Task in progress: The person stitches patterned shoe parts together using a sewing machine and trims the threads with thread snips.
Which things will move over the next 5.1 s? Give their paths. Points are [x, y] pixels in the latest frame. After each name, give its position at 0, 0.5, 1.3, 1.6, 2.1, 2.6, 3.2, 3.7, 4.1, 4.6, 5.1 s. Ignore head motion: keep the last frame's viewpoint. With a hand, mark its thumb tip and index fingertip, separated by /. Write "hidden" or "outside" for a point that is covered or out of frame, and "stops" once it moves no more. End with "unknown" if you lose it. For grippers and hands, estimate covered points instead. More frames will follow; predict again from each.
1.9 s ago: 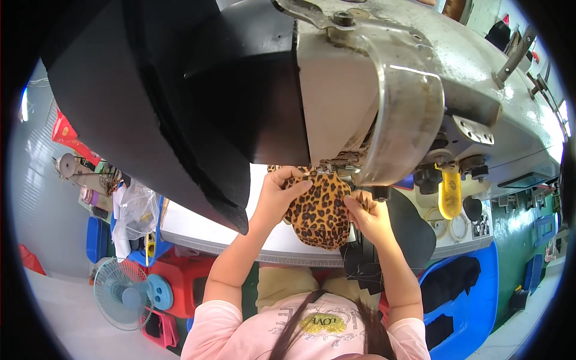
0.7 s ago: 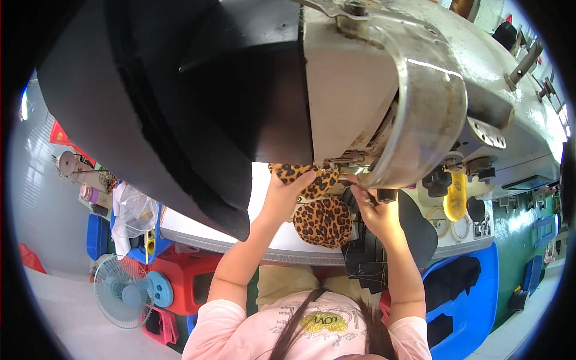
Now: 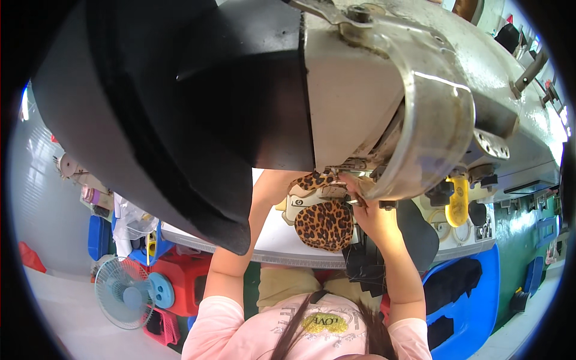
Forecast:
leopard-print shoe piece: [311, 180] [311, 180] [300, 183] [294, 182] [306, 191] [300, 180] hidden hidden hidden hidden hidden
leopard-print shoe piece: [324, 225] [324, 225] [324, 225] [324, 225] [324, 225] [329, 224] [324, 199] [316, 188] [314, 182] [313, 180] [301, 180]
metal thread snips: [354, 202] [353, 202] [355, 202] [353, 201] [356, 199] [355, 226] [369, 203] [361, 202] [358, 203] stops
left hand: [306, 173]/[310, 163] [305, 181]/[310, 171] [316, 184]/[316, 174] [315, 179]/[317, 175] [325, 191]/[328, 194] [323, 222]/[314, 205] [313, 181]/[311, 175] [299, 169]/[301, 162] [312, 174]/[311, 167] [308, 164]/[307, 156] [309, 181]/[309, 175]
right hand: [362, 193]/[349, 177] [365, 197]/[349, 176] [364, 196]/[347, 174] [363, 196]/[347, 175] [363, 196]/[351, 177] [349, 228]/[356, 220] [350, 200]/[351, 210] [342, 197]/[341, 207] [361, 191]/[355, 179] [367, 195]/[349, 175] [364, 196]/[347, 172]

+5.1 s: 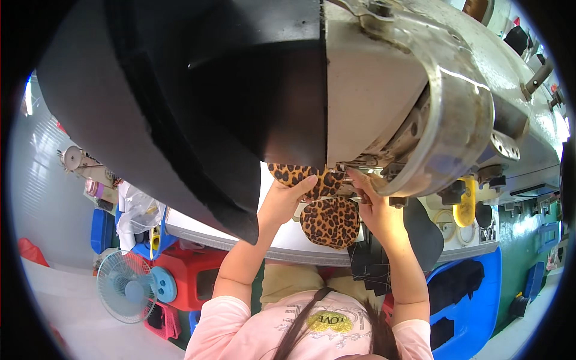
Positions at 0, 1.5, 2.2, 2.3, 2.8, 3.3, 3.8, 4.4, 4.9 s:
leopard-print shoe piece: [305, 177] [293, 168] [293, 168] hidden hidden hidden hidden hidden hidden
leopard-print shoe piece: [329, 222] [329, 222] [331, 208] [328, 201] [323, 192] [314, 180] [317, 178] [306, 178] [298, 178]
metal thread snips: [358, 199] [369, 205] [376, 214] [376, 208] [370, 200] [360, 201] stops
left hand: [312, 178]/[312, 172] [320, 161]/[323, 169] [319, 191]/[314, 188] [319, 180]/[315, 177] [306, 160]/[307, 153] [316, 175]/[315, 166] [308, 168]/[311, 164] [317, 182]/[317, 171] [320, 175]/[318, 169]
right hand: [368, 194]/[351, 169] [360, 199]/[362, 187] [357, 209]/[360, 214] [356, 202]/[358, 210] [350, 195]/[348, 205] [361, 190]/[355, 179] [366, 191]/[350, 173] stops

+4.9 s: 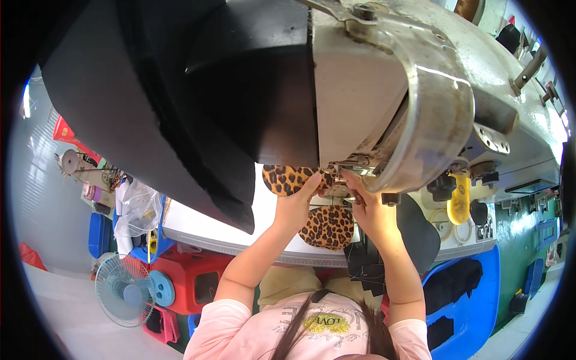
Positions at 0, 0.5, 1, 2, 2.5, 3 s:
leopard-print shoe piece: [293, 180] [306, 189] [297, 179] hidden hidden hidden
leopard-print shoe piece: [327, 227] [327, 227] [329, 226] [318, 197] [309, 183] [312, 178]
metal thread snips: [353, 199] [356, 196] [351, 225] [368, 198] [364, 207] [354, 200]
left hand: [316, 176]/[313, 170] [327, 188]/[328, 186] [326, 223]/[316, 207] [312, 168]/[312, 161] [313, 183]/[316, 179] [307, 164]/[308, 157]
right hand: [363, 196]/[345, 171] [359, 193]/[349, 172] [342, 231]/[352, 211] [348, 191]/[348, 198] [352, 192]/[350, 185] [364, 195]/[347, 173]

